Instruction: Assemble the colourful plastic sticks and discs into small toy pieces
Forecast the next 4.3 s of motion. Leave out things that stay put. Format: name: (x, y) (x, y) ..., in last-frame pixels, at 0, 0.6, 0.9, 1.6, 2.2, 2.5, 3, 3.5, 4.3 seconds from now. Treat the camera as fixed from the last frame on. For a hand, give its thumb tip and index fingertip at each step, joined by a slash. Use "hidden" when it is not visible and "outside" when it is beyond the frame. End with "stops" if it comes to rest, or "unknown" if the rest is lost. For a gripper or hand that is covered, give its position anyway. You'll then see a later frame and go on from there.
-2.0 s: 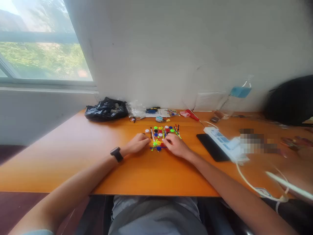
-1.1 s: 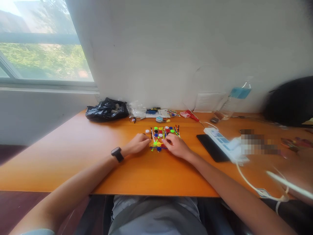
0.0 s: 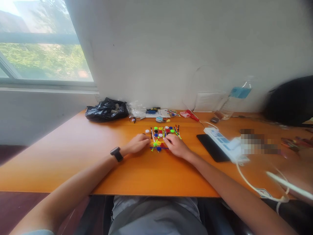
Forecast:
left hand: (150, 141)/(144, 144) (150, 141)/(144, 144) (150, 141)/(144, 145) (150, 142)/(145, 146) (150, 142)/(145, 146) (149, 143)/(145, 147) (149, 142)/(146, 147) (151, 142)/(146, 147) (142, 128)/(144, 130)
right hand: (164, 138)/(170, 145) (164, 139)/(169, 146) (164, 139)/(169, 146) (164, 139)/(169, 146) (163, 139)/(169, 146) (163, 139)/(168, 146) (163, 139)/(168, 147) (163, 140)/(168, 147) (168, 131)/(171, 141)

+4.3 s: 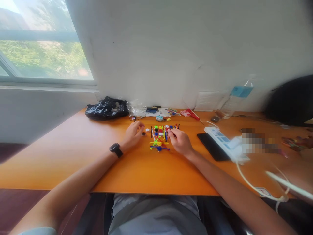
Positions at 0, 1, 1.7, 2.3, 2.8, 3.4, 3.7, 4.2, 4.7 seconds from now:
white plastic stick: (153, 134) (153, 134) (146, 132) (144, 130) (143, 130) (149, 126) (152, 130) (157, 138) (155, 133)
left hand: (143, 127)/(144, 129) (149, 136)/(155, 135) (145, 134)/(147, 136) (143, 132)/(143, 134) (143, 129)/(144, 131) (148, 128)/(148, 129) (156, 139)/(159, 139) (153, 130)/(153, 128) (158, 139)/(156, 131)
right hand: (168, 130)/(171, 139) (167, 132)/(171, 142) (165, 133)/(169, 142) (165, 133)/(168, 143) (164, 134)/(168, 143) (164, 135)/(163, 135) (164, 137)/(160, 130) (166, 134)/(161, 132) (163, 136)/(160, 136)

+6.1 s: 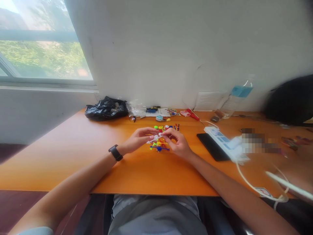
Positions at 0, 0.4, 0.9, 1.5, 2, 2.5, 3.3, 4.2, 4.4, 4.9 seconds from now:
white plastic stick: (155, 138) (154, 140) (154, 136) (153, 136) (155, 136) (155, 135) (155, 137) (144, 121) stops
white plastic disc: (156, 138) (155, 138) (154, 134) (153, 134) (154, 136) (154, 135) (154, 138) (142, 120) (143, 121) (144, 123)
left hand: (155, 137)/(158, 133) (155, 137)/(156, 136) (154, 134)/(154, 133) (152, 134)/(151, 133) (154, 137)/(153, 136) (153, 136)/(152, 134) (153, 138)/(153, 138) (141, 122)/(140, 121) (144, 124)/(141, 122) (147, 127)/(141, 115)
right hand: (163, 136)/(162, 136) (166, 135)/(162, 131) (169, 134)/(167, 145) (168, 134)/(161, 139) (165, 140)/(156, 140) (166, 133)/(159, 125) (161, 149)/(158, 143) (167, 138)/(170, 152) stops

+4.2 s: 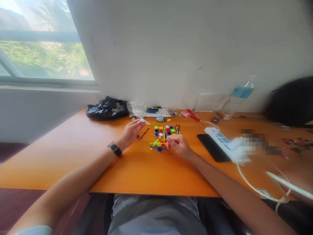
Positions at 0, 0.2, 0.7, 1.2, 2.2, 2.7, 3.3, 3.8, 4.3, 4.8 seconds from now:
white plastic stick: (144, 121) (146, 122) (145, 123) (148, 128) (158, 134) (158, 136) stops
white plastic disc: (142, 120) (144, 121) (145, 123) (149, 128) (159, 134) (160, 136) stops
black plastic stick: (145, 133) (145, 133) (145, 133) (145, 133) (145, 133) (145, 133) (145, 133) (146, 132) (146, 131) (145, 122)
left hand: (141, 122)/(140, 121) (144, 124)/(142, 122) (147, 127)/(141, 115) (152, 132)/(149, 129) (154, 135)/(152, 135) (153, 137)/(153, 137) (153, 138)/(152, 138) (151, 132)/(151, 134) (144, 134)/(143, 135) (142, 125)/(141, 127)
right hand: (167, 138)/(170, 152) (166, 138)/(169, 152) (165, 138)/(168, 152) (164, 136)/(162, 140) (165, 133)/(165, 133) (165, 136)/(164, 137) (164, 137)/(163, 138) (165, 135)/(164, 137) (167, 131)/(166, 135) (168, 131)/(167, 131)

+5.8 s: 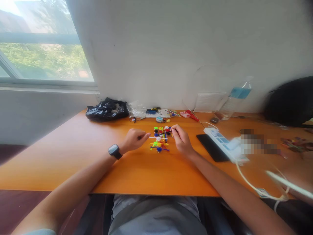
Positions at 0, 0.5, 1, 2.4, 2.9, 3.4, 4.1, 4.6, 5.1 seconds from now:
black plastic stick: (166, 133) (171, 143) (174, 148) (173, 145) (173, 145) (173, 144) stops
left hand: (149, 134)/(140, 142) (147, 143)/(142, 148) (147, 149)/(150, 149) (148, 149)/(149, 149) (149, 150)/(149, 150) (149, 150)/(149, 151) (146, 147)/(147, 146) (148, 146)/(148, 144) (149, 146)/(148, 144)
right hand: (172, 129)/(171, 133) (174, 136)/(174, 140) (176, 142)/(173, 141) (175, 140)/(173, 139) (176, 139)/(173, 139) (176, 139)/(173, 139) (176, 138)/(174, 137) stops

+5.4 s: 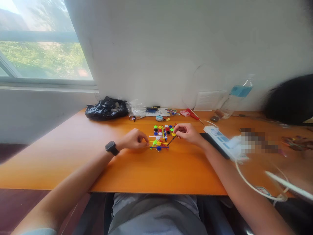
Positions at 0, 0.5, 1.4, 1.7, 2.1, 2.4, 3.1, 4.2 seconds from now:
black plastic stick: (172, 140) (172, 140) (167, 129) (163, 133) (157, 136) (157, 139) (156, 139) (154, 141)
black plastic disc: hidden hidden hidden hidden hidden (153, 134) (152, 138) (151, 141)
left hand: (148, 145)/(148, 144) (149, 142)/(141, 146) (149, 129)/(146, 132) (148, 125)/(148, 131) (152, 128)/(154, 132) (154, 135)/(158, 134) (156, 141)/(160, 135) (156, 142)/(160, 139)
right hand: (176, 134)/(174, 134) (176, 134)/(175, 134) (173, 129)/(172, 129) (171, 131)/(166, 131) (166, 133)/(167, 134) (162, 137)/(163, 138) (161, 139)/(162, 138) (161, 140)/(162, 139)

